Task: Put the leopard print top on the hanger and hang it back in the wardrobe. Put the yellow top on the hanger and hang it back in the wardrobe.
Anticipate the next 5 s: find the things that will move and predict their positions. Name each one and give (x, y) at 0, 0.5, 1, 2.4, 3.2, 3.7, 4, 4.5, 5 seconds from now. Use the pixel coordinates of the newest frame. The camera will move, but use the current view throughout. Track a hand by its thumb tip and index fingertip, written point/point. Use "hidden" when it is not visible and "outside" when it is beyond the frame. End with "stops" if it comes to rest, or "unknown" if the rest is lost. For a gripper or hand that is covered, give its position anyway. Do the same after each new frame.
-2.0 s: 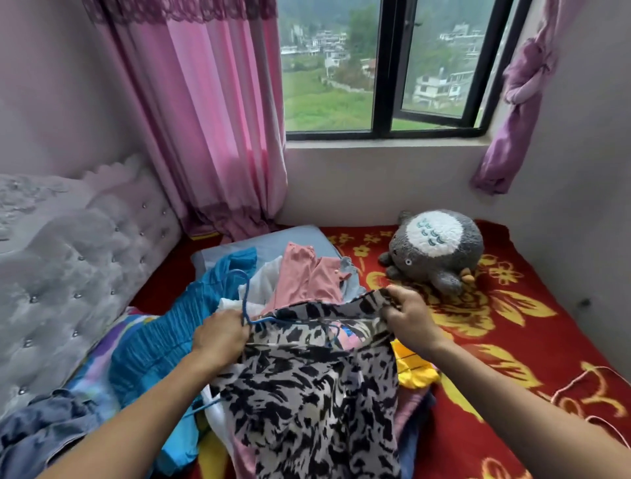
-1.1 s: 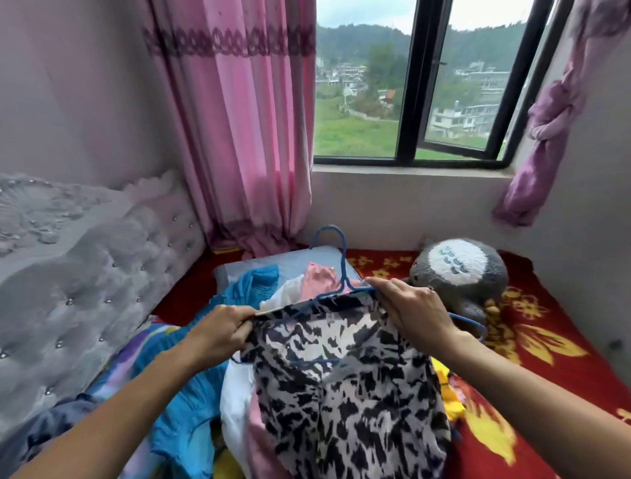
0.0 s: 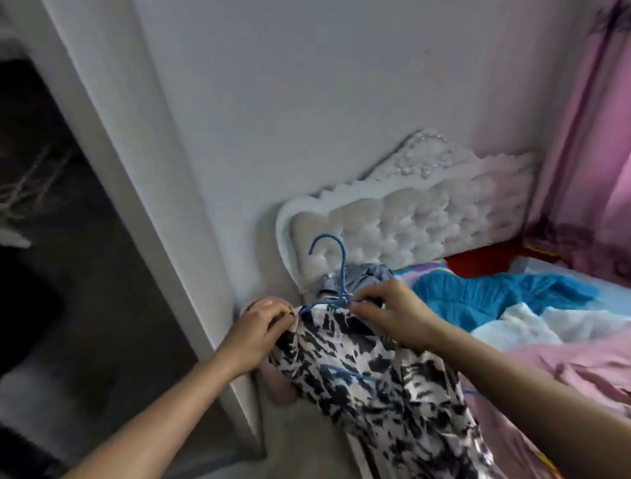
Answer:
leopard print top: (385, 395) (59, 392) outside outside outside outside hidden hidden hidden
blue hanger: (345, 331) (61, 325) outside outside outside outside hidden hidden hidden
green hanger: hidden hidden hidden outside outside (10, 296) (125, 381) outside outside
left hand: (295, 314)/(295, 319) outside outside outside outside outside (47, 381)/(66, 370) outside (433, 475)/(426, 464)
right hand: (351, 306)/(358, 316) (69, 298)/(70, 308) outside outside outside outside/(0, 266) (78, 364)/(87, 381) outside outside

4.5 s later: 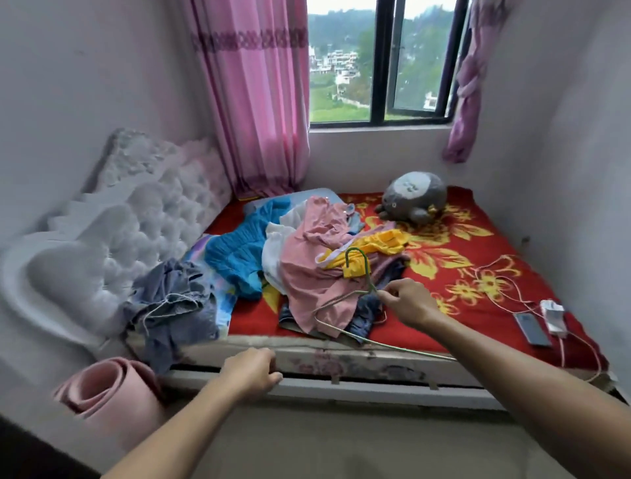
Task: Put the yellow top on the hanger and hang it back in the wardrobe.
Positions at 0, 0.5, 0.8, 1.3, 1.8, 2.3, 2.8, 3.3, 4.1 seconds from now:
green hanger: (380, 316) (424, 270) (441, 280) (426, 292) (405, 303) stops
yellow top with white collar: (365, 250) (365, 250) (365, 250) (365, 250) (365, 250) (360, 243) (362, 218) (368, 181) (355, 246)
left hand: (282, 372)/(274, 370) (321, 271)/(315, 272) (337, 264)/(332, 266) (340, 251)/(336, 254) (333, 245)/(343, 246) (329, 239)/(328, 243) (339, 192)/(336, 197) (347, 146)/(346, 148) (331, 229)/(328, 235)
right hand: (378, 292)/(384, 306) (421, 247)/(420, 254) (434, 252)/(433, 256) (416, 257)/(415, 260) (371, 279)/(370, 280) (323, 260)/(325, 260) (374, 209)/(368, 204) (394, 139)/(384, 136) (386, 278)/(392, 280)

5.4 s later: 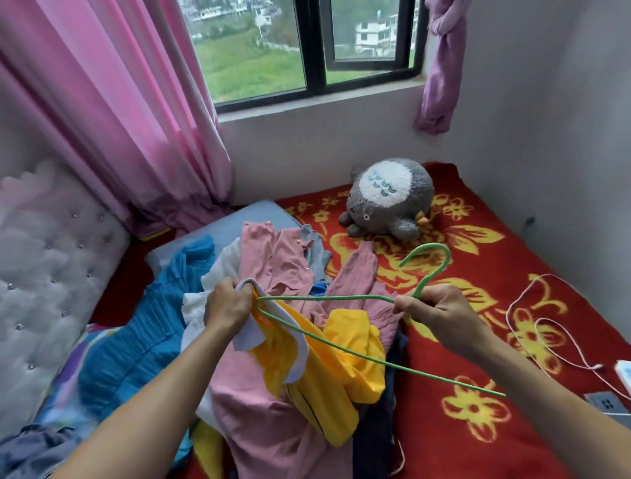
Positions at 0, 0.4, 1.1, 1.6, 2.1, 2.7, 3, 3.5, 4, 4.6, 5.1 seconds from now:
green hanger: (394, 326) (351, 331) (313, 356) (271, 337) (246, 321) (140, 297) (178, 321) (165, 332) (135, 357) (162, 346) outside
yellow top with white collar: (315, 365) (299, 351) (261, 377) (264, 367) (265, 362) (215, 342) (194, 363) (213, 391) (193, 400) (188, 411) outside
left hand: (247, 283)/(242, 297) (264, 279)/(253, 292) (270, 302)/(254, 311) (214, 297)/(205, 314) (208, 280)/(205, 303) (115, 270)/(116, 275) (168, 307)/(163, 307) (123, 310)/(150, 307) (68, 347)/(93, 356) (18, 387)/(50, 393) outside
right hand: (395, 298)/(397, 314) (339, 299)/(339, 315) (306, 356)/(302, 339) (344, 318)/(346, 331) (367, 300)/(372, 299) (326, 270)/(327, 271) (307, 269)/(289, 276) (203, 328)/(210, 304) (142, 323)/(138, 303) (183, 296)/(195, 281) (213, 424)/(191, 408)

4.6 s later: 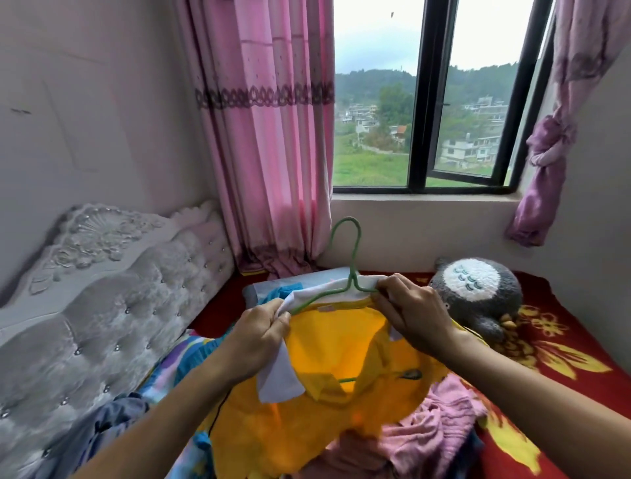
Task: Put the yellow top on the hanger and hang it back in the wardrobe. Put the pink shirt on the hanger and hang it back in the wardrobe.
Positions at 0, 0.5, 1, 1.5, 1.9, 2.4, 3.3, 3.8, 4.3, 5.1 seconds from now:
green hanger: (350, 321) (320, 423) hidden hidden hidden hidden hidden hidden hidden hidden
yellow top with white collar: (320, 390) outside hidden hidden hidden hidden hidden hidden hidden hidden
left hand: (292, 311)/(297, 323) (265, 432)/(262, 391) unknown
right hand: (375, 292)/(378, 287) (399, 362)/(378, 355) unknown

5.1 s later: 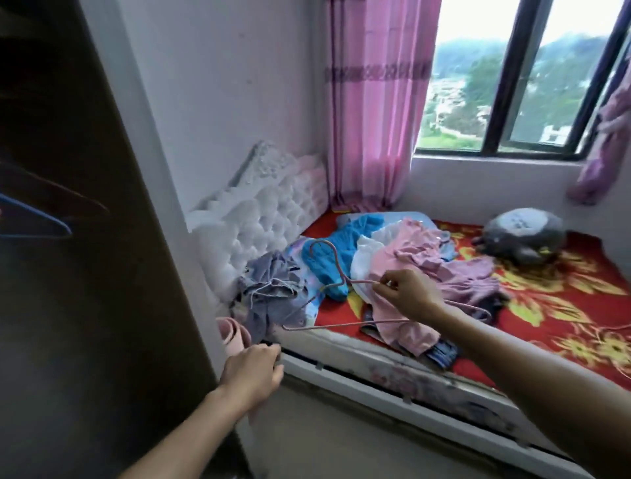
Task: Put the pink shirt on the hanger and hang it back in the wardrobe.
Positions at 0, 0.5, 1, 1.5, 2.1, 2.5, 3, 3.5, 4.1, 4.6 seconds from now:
pale pink hanger: (365, 304) (474, 287) (533, 306) (518, 291) (500, 315) stops
pink button-up shirt: (414, 281) (414, 281) (414, 281) (414, 281) (413, 274) (415, 270) (411, 278) (410, 261) (414, 204) (418, 185)
left hand: (285, 360)/(280, 353) (374, 289)/(370, 290) (410, 285)/(406, 287) (427, 277)/(425, 280) (419, 283)/(416, 285) (419, 267)/(416, 272) (411, 277)/(411, 276) (402, 256)/(401, 254) (379, 170)/(379, 172) (383, 136)/(384, 124)
right hand: (371, 285)/(378, 291) (483, 272)/(485, 281) (535, 289)/(530, 298) (519, 285)/(515, 290) (444, 269)/(446, 266) (439, 275)/(439, 276) (444, 295)/(441, 297) (414, 246)/(407, 247) (441, 152)/(437, 150) (468, 110)/(468, 106)

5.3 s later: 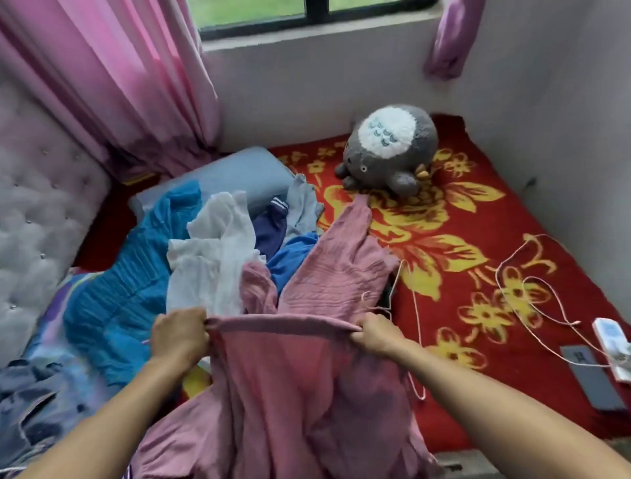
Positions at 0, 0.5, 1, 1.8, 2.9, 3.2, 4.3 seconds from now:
pale pink hanger: (404, 321) (402, 317) (344, 261) (279, 335) (229, 269) (238, 263) (120, 118)
pink button-up shirt: (296, 400) (320, 362) (300, 370) (199, 392) (180, 378) (79, 401) (22, 373)
left hand: (200, 327)/(201, 324) (263, 330)/(265, 312) (227, 305)/(235, 307) (223, 312)/(214, 320) (173, 268)/(178, 269) (168, 265)/(202, 249) outside/(9, 161)
right hand: (353, 336)/(352, 338) (364, 322)/(388, 313) (348, 262)/(347, 269) (255, 312)/(270, 329) (306, 337)/(328, 325) (244, 230)/(255, 227) (258, 140)/(272, 98)

